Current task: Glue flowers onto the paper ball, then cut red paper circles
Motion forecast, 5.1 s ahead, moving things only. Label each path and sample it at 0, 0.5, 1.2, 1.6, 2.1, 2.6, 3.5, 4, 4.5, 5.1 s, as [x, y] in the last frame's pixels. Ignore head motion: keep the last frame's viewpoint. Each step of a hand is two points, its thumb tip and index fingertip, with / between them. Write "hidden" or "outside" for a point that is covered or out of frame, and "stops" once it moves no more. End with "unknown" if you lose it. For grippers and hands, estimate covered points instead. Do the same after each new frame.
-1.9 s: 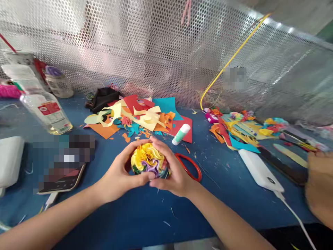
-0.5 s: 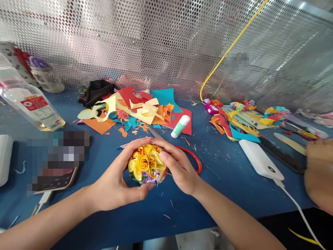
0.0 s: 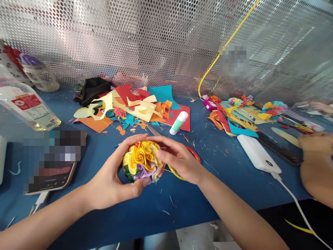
multicolored paper flower ball: [144, 163] [143, 166] [140, 156] [141, 159] [139, 165] [138, 171] [131, 170] [131, 173] [134, 167] [135, 170]
green and white glue stick: [178, 123] [178, 123] [178, 123] [178, 123] [178, 123] [178, 123] [178, 123] [177, 122] [203, 174] [156, 171]
left hand: [149, 178]/[147, 138] [146, 183]/[149, 142] [146, 159]/[143, 135] [144, 159]/[145, 135] [137, 162]/[140, 140] [133, 171]/[134, 176] [130, 178]/[139, 175] [129, 181]/[140, 186] [138, 181]/[145, 173] [141, 183]/[149, 166]
right hand: [155, 155]/[146, 139] [156, 163]/[146, 140] [145, 168]/[147, 138] [148, 162]/[148, 142] [144, 175]/[144, 147] [139, 174]/[143, 156] [182, 139]/[174, 126] [188, 130]/[172, 121] [192, 169]/[182, 156] [150, 170]/[151, 166]

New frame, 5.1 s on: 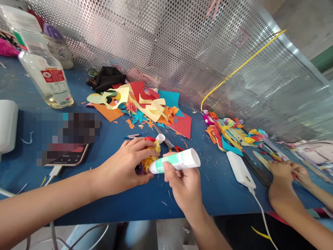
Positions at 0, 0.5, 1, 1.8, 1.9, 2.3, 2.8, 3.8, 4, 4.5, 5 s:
multicolored paper flower ball: [146, 160] [146, 159] [146, 159] [147, 158] [147, 157] [148, 157] [147, 156] [146, 156] [146, 155] stops
green and white glue stick: [175, 162] [169, 161] [163, 156] [174, 158] [178, 161] [172, 165] [169, 183] [164, 173] [176, 166] [181, 133] [196, 125]
left hand: [151, 173]/[159, 159] [148, 173]/[162, 155] [149, 168]/[160, 153] [149, 169]/[159, 151] [150, 169]/[160, 150] [150, 170]/[159, 149] [152, 169]/[158, 146] [151, 170]/[158, 147] [152, 166]/[156, 147] [153, 156]/[154, 156] [153, 155]/[153, 156]
right hand: [165, 161]/[163, 159] [155, 162]/[156, 166] [153, 157]/[158, 164] [168, 158]/[166, 164] [171, 161]/[168, 160] [159, 164]/[162, 153] [160, 174]/[161, 162] [157, 168]/[155, 157] [167, 160]/[168, 150] [185, 139]/[179, 127] [191, 138]/[189, 120]

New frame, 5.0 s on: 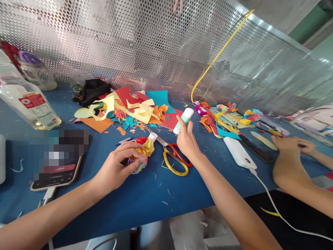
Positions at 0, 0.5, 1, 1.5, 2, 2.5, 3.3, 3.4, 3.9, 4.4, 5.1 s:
multicolored paper flower ball: [135, 159] [137, 160] [137, 160] [137, 158] [131, 148] [133, 151] [136, 151] [138, 150] [138, 153] [136, 163] [135, 170]
green and white glue stick: [183, 121] [178, 125] [176, 126] [180, 124] [180, 124] [181, 125] [158, 142] [161, 141] [160, 144] [155, 149] [153, 153]
left hand: [143, 159]/[144, 159] [146, 176]/[146, 147] [146, 165]/[147, 157] [141, 164]/[139, 143] [122, 135]/[134, 137] [130, 138]/[137, 140] [140, 158]/[137, 140] [140, 156]/[136, 140] [137, 154]/[136, 141] [133, 157]/[132, 144] [132, 174]/[140, 174]
right hand: [182, 134]/[176, 117] [177, 136]/[171, 121] [176, 136]/[170, 122] [177, 133]/[175, 119] [176, 133]/[177, 118] [177, 135]/[179, 121] [143, 161]/[153, 134] [146, 159]/[156, 133] [146, 160]/[154, 135] [146, 162]/[149, 138] [149, 168]/[145, 144]

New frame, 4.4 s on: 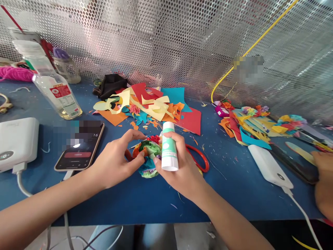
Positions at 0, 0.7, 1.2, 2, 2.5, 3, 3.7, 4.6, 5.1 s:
multicolored paper flower ball: [148, 159] [146, 166] [150, 166] [147, 167] [149, 170] [150, 167] [143, 143] [147, 153] [151, 158]
green and white glue stick: [169, 147] [166, 150] [224, 168] [211, 130] [200, 119] [200, 122] [202, 122] [188, 138] [182, 143]
left hand: [145, 152]/[145, 139] [142, 169]/[151, 170] [147, 172]/[155, 167] [155, 188]/[156, 151] [159, 179]/[166, 161] [155, 198]/[162, 152] [138, 136]/[148, 132] [152, 158]/[151, 136] [150, 162]/[158, 143]
right hand: [158, 159]/[164, 135] [161, 166]/[158, 141] [206, 164]/[192, 152] [198, 135]/[202, 116] [189, 128]/[185, 121] [190, 129]/[187, 122] [190, 128]/[190, 120] [160, 159]/[184, 136] [162, 163]/[179, 141]

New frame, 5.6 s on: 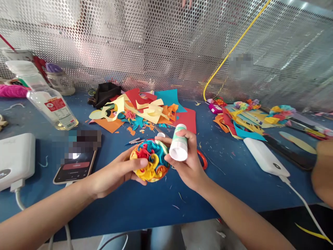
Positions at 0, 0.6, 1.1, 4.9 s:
multicolored paper flower ball: [150, 160] [148, 161] [121, 130] [134, 121]
green and white glue stick: [180, 142] [183, 144] [189, 124] outside
left hand: [149, 157]/[156, 148] [147, 170]/[154, 148] [109, 118]/[124, 119] outside
right hand: [163, 159]/[177, 139] [168, 158]/[181, 143] [180, 134]/[179, 130] outside

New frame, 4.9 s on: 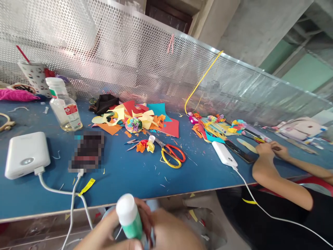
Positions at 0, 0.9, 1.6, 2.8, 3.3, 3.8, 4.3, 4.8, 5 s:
green and white glue stick: [131, 221] [121, 171] [123, 176] [89, 127] [91, 122] stops
white glue stick cap: [151, 140] [151, 140] [139, 162] [79, 117] [88, 112] stops
left hand: [138, 237]/[143, 206] [129, 173]/[124, 165] [127, 182]/[130, 167] [100, 126]/[94, 121] [92, 121]/[88, 117] [89, 121]/[85, 117] [135, 133]/[136, 132] [143, 148]/[144, 144] [142, 149]/[145, 143]
right hand: [144, 235]/[141, 213] [153, 142]/[152, 136] [142, 169]/[135, 158] [177, 130]/[175, 138] [178, 130]/[176, 138] [179, 132]/[175, 136] [176, 133]/[175, 133] stops

